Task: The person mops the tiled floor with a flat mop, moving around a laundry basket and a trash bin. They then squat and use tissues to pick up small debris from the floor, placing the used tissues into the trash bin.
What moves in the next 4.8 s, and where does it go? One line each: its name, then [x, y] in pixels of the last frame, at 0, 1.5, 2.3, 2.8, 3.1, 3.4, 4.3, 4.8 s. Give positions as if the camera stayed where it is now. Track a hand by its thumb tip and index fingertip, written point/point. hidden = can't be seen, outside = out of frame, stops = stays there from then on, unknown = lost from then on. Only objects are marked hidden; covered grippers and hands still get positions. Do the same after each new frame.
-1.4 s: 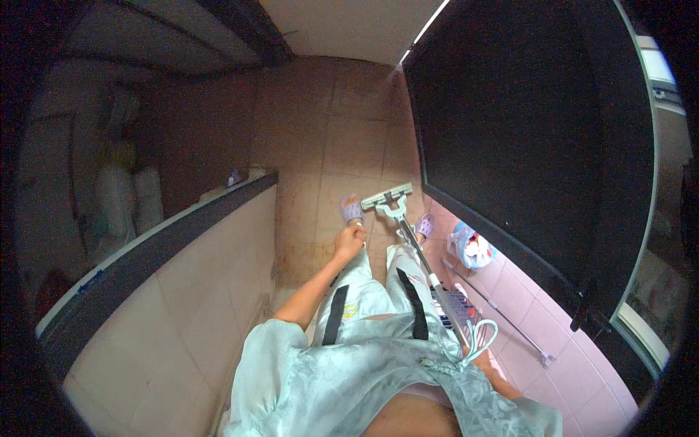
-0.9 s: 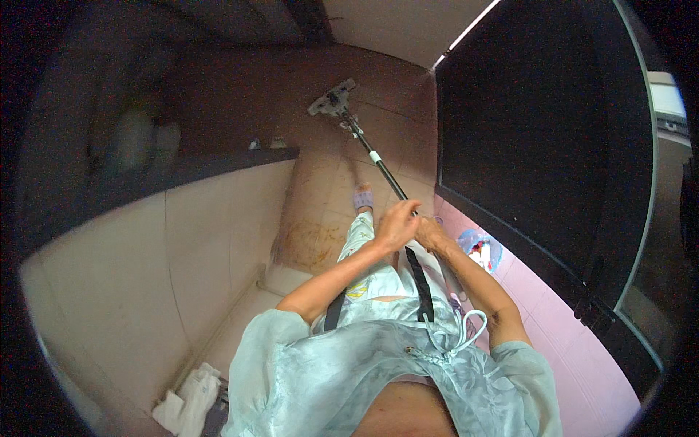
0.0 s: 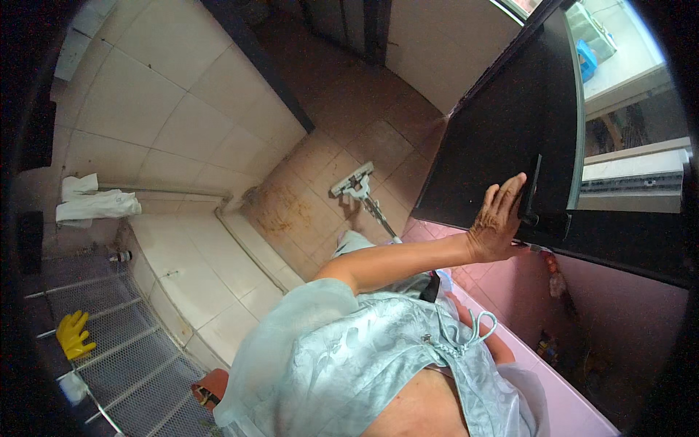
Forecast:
flat mop with metal handle: [383, 223] [464, 276] [488, 191] [424, 263] [438, 234] [461, 201] [454, 267] [506, 229]
black door with glass pane: [524, 147] [345, 64] [384, 26] [409, 18] stops
left hand: [523, 247]/[530, 187] [285, 77]/[264, 68] [320, 129]/[317, 142] [328, 138]/[325, 138] [353, 135]/[353, 134] [356, 139]/[355, 139] [366, 144]/[363, 143] [376, 119]/[375, 119]
right hand: [434, 298]/[438, 304] [515, 320]/[523, 322] [487, 250]/[486, 265] [393, 333]/[386, 346] [402, 298]/[395, 311] [428, 246]/[425, 255] [420, 329]/[417, 341] [473, 265]/[465, 273]

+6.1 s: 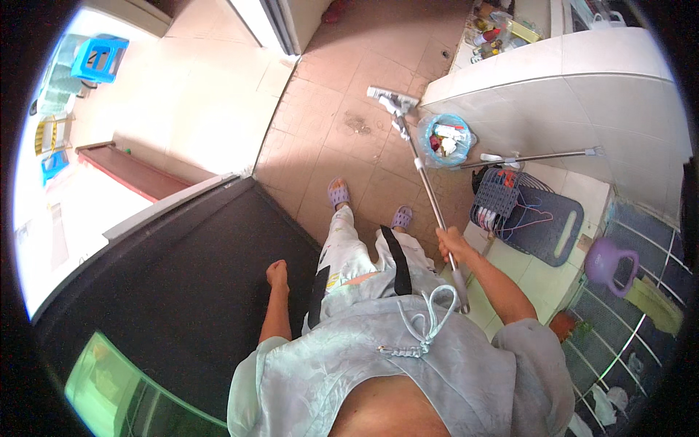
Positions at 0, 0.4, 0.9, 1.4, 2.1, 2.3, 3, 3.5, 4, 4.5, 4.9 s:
flat mop with metal handle: [419, 165] [427, 194] [426, 142] [396, 64] [396, 192] [421, 233] [369, 204] [326, 177] [319, 172] [300, 166] [287, 157]
blue trash bin with plastic liner: [446, 140] [446, 140] [446, 140] [446, 140] [446, 140] [446, 140] [446, 140] [446, 140] [440, 142] [434, 211] [434, 225]
left hand: [282, 262]/[282, 263] [277, 244]/[277, 242] [278, 192]/[277, 192] [271, 68]/[273, 71] [342, 48]/[339, 53] [366, 52]/[363, 56] [430, 64]/[424, 65] [419, 119]/[411, 119] [416, 117]/[418, 115] [419, 187]/[419, 185] [431, 186]/[429, 180]
right hand: [438, 228]/[442, 241] [458, 273]/[460, 289] [445, 223]/[447, 236] [395, 129]/[393, 147] [319, 248]/[306, 258] [355, 262]/[341, 269] [292, 170]/[280, 169] [235, 127]/[225, 125] [263, 133]/[257, 132] [227, 125]/[221, 117] [211, 107]/[210, 102]

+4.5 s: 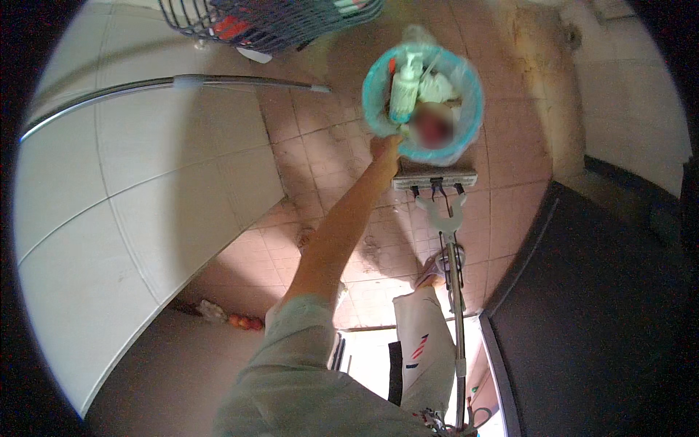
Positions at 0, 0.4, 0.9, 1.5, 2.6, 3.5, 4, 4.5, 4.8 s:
flat mop with metal handle: [457, 306] [452, 316] [456, 314] [408, 310] [419, 270] [413, 316] [380, 155] [423, 285] [384, 179]
blue trash bin with plastic liner: [423, 104] [443, 90] stops
metal clothes pole with forked tip: [164, 83] [164, 83] [109, 80] [88, 261] [143, 336] [151, 361] [154, 364] [155, 363] [160, 366]
left hand: [394, 138]/[388, 132] [385, 134]/[374, 133] [160, 62]/[165, 60] [191, 279]/[207, 284] [219, 330]/[225, 327] [209, 343]/[215, 339] [206, 336]/[211, 332] [216, 341]/[221, 337] [223, 336]/[227, 332]
right hand: [452, 428]/[448, 434] [442, 436]/[438, 436] [445, 424]/[444, 430] [437, 401]/[435, 409] [462, 366]/[468, 364] [454, 388]/[459, 392] [419, 254]/[421, 247] [458, 367]/[465, 379] [428, 275]/[435, 271]

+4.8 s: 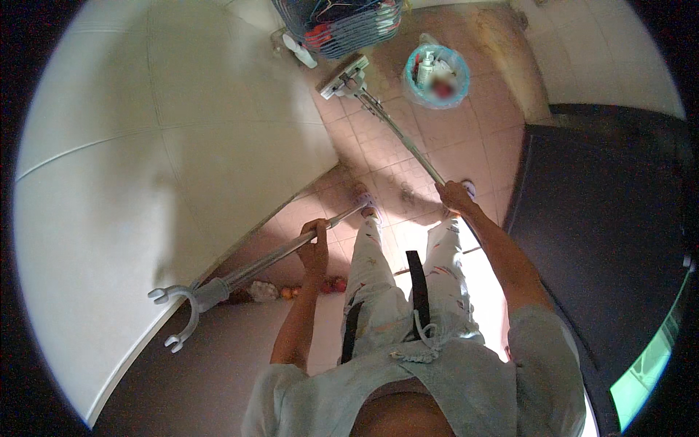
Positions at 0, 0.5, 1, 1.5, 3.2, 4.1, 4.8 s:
flat mop with metal handle: [404, 140] [469, 223] [440, 154] [470, 184] [511, 211] [475, 209] [504, 168]
metal clothes pole with forked tip: [275, 256] [304, 248] [322, 256] [328, 262] [360, 151] [300, 17] [270, 17]
left hand: [322, 223]/[324, 224] [347, 221]/[347, 222] [357, 225]/[358, 226] [365, 236]/[369, 237] [411, 140]/[407, 142] [353, 29]/[350, 36] [320, 20]/[321, 26]
right hand: [440, 197]/[446, 196] [507, 281]/[510, 285] [480, 206]/[481, 207] [527, 235]/[533, 241] [529, 267]/[535, 283] [481, 281]/[477, 305] [502, 223]/[501, 242]

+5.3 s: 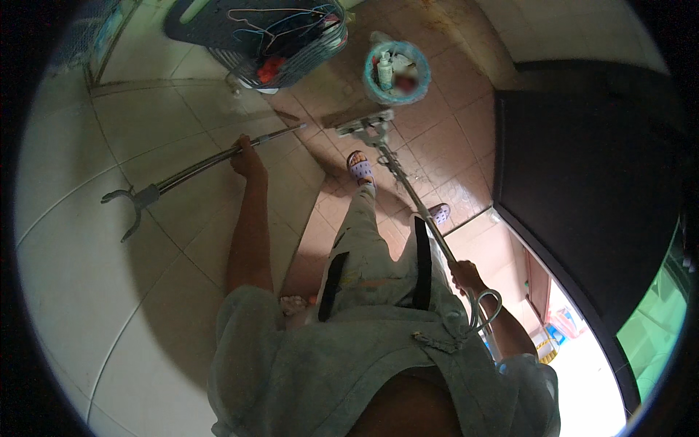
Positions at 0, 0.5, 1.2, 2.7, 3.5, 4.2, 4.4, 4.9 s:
flat mop with metal handle: [415, 199] [370, 135] [415, 197] [417, 196] [462, 205] [376, 171] [409, 191] [490, 227]
metal clothes pole with forked tip: [208, 163] [204, 162] [207, 144] [169, 83] stops
left hand: [242, 137]/[248, 138] [231, 134]/[234, 138] [239, 119]/[245, 120] [226, 113]/[233, 117] [382, 264]/[384, 258] [346, 289]/[348, 283] [356, 292]/[358, 286] [389, 265]/[391, 259]
right hand: [449, 260]/[455, 276] [416, 171]/[424, 174] [453, 259]/[453, 256] [452, 248]/[458, 254] [509, 258]/[512, 259] [432, 230]/[434, 225] [469, 249]/[469, 245] [525, 297]/[531, 303]

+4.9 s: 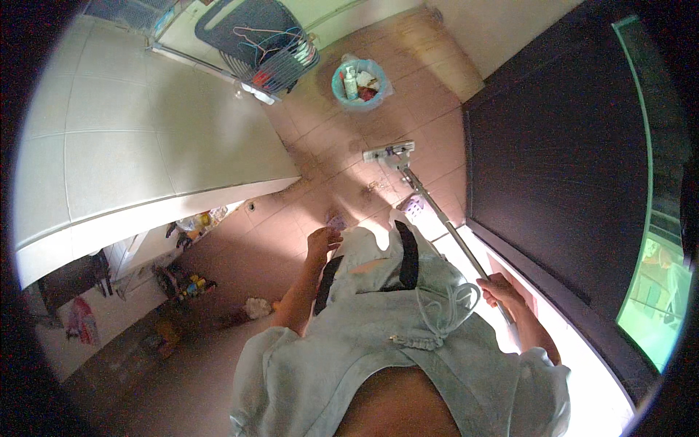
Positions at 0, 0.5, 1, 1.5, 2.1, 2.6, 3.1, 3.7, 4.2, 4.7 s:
flat mop with metal handle: [439, 213] [474, 191] [442, 131] [426, 114] [422, 7] outside outside stops
blue trash bin with plastic liner: [360, 84] [360, 84] [360, 84] [360, 84] [360, 84] [360, 84] [360, 84] [361, 87] [346, 105] [312, 132]
left hand: [330, 231]/[335, 230] [327, 197]/[331, 196] [319, 133]/[324, 134] [312, 129]/[314, 132] [321, 112]/[325, 114] [349, 135]/[352, 138] [358, 149]/[361, 150] [379, 151]/[371, 154] [374, 149]/[366, 153] [377, 142]/[369, 149]
right hand: [477, 281]/[486, 290] [500, 267]/[503, 272] [469, 202]/[478, 207] [453, 176]/[460, 183] [474, 8]/[462, 12] outside outside [382, 66]/[383, 61] [370, 84]/[372, 82] [328, 110]/[327, 108]

